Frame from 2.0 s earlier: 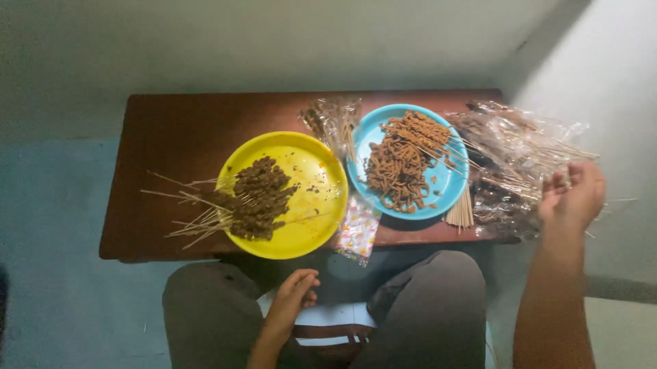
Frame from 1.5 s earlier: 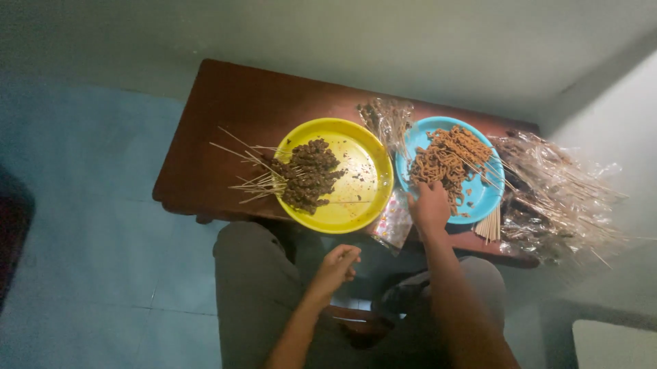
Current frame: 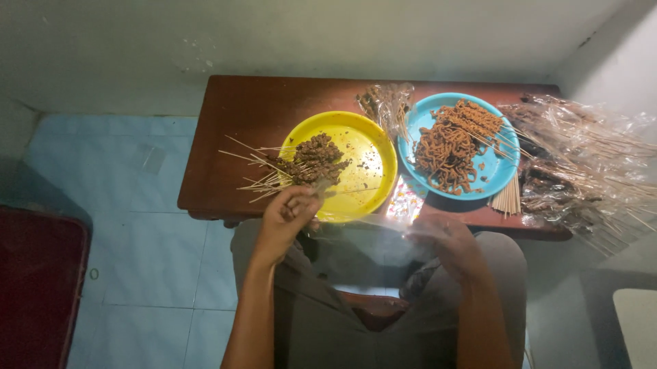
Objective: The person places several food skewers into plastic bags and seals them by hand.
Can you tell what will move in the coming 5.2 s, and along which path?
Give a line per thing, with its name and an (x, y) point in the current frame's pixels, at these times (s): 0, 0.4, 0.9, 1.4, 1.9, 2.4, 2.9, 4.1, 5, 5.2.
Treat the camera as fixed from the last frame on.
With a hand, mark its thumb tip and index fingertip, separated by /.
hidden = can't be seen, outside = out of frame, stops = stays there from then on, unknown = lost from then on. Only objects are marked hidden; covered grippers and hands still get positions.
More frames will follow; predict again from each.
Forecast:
clear plastic bag: (364, 232) (364, 236) (377, 230) (384, 237) (378, 241) (370, 237) (343, 229) (362, 231) (361, 212) (368, 213)
pair of dark meat skewers: hidden hidden hidden hidden hidden hidden hidden (321, 130) (402, 207) (395, 213)
left hand: (314, 205)/(311, 190) (305, 214)/(308, 216) (337, 223)/(333, 223) (383, 237)/(368, 238) (371, 238)/(364, 238) (357, 224)/(352, 223) (340, 233)/(334, 220) (344, 229)/(342, 215) (350, 203)/(344, 201) (359, 200)/(354, 197)
right hand: (414, 226)/(411, 228) (439, 213)/(425, 222) (426, 210)/(450, 213) (410, 214)/(409, 220) (395, 229)/(395, 208) (372, 229)/(366, 202) (342, 227)/(333, 209) (307, 113)/(305, 115) (475, 205)/(477, 202) (455, 217)/(459, 212)

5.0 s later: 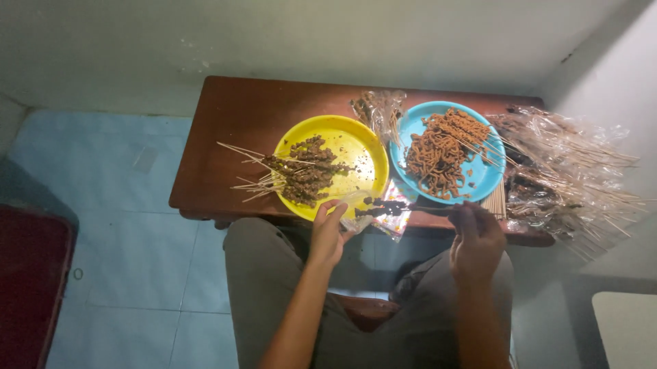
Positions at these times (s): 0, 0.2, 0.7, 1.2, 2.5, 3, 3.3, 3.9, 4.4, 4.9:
clear plastic bag: (354, 212) (361, 212) (357, 226) (353, 214) (375, 206) (355, 207) (351, 212) (358, 198) (361, 211) (361, 218)
pair of dark meat skewers: (394, 208) (387, 213) (357, 226) (353, 214) (374, 206) (355, 207) (351, 214) (356, 201) (359, 216) (359, 223)
pair of dark meat skewers: hidden hidden hidden hidden (295, 150) (288, 135) (321, 125) (400, 197) (387, 210) (364, 217)
left hand: (344, 203)/(338, 201) (353, 200)/(347, 197) (352, 211)/(352, 206) (349, 203)/(349, 193) (345, 201)/(345, 195) (351, 197)/(352, 187) (346, 198)/(346, 191) (355, 184)/(358, 174) (361, 194)/(369, 186) (360, 200)/(367, 192)
right hand: (463, 207)/(466, 204) (444, 218)/(448, 213) (364, 221)/(370, 224) (343, 160)/(348, 142) (254, 146)/(257, 147) (283, 118)/(283, 119) (362, 107)/(365, 107) (478, 207)/(479, 207) (425, 218)/(428, 214) (371, 224)/(378, 223)

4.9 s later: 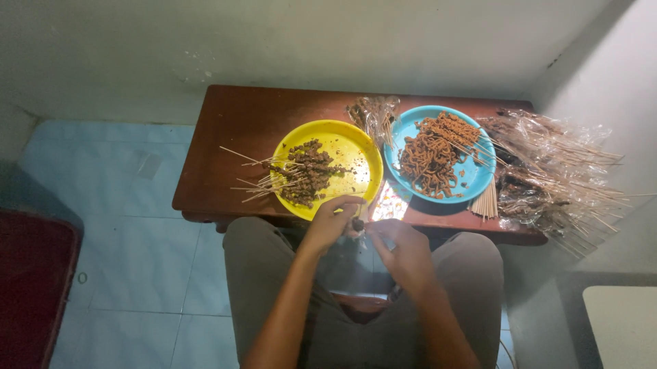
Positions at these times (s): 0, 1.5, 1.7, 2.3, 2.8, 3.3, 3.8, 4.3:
clear plastic bag: (356, 223) (354, 216) (340, 218) (297, 194) (271, 193) (292, 200) (305, 195) (315, 192)
round yellow tray: (326, 170) (326, 170) (326, 170) (326, 170) (321, 153) (323, 151) (331, 163) (331, 162)
pair of dark meat skewers: (354, 229) (340, 217) (338, 213) (297, 196) (271, 195) (292, 202) (303, 197) (314, 194)
pair of dark meat skewers: (358, 222) (342, 215) (340, 211) (299, 195) (273, 193) (294, 200) (305, 195) (315, 193)
left hand: (355, 206)/(362, 198) (337, 202)/(335, 193) (334, 193)/(331, 185) (279, 180)/(277, 171) (246, 183)/(245, 177) (276, 192)/(275, 181) (289, 183)/(290, 171) (297, 183)/(299, 169)
right hand: (366, 229)/(372, 227) (388, 198)/(387, 203) (377, 215)/(371, 219) (340, 213)/(339, 212) (368, 169)/(371, 172) (333, 193)/(330, 199) (373, 190)/(376, 197) (386, 167)/(386, 176)

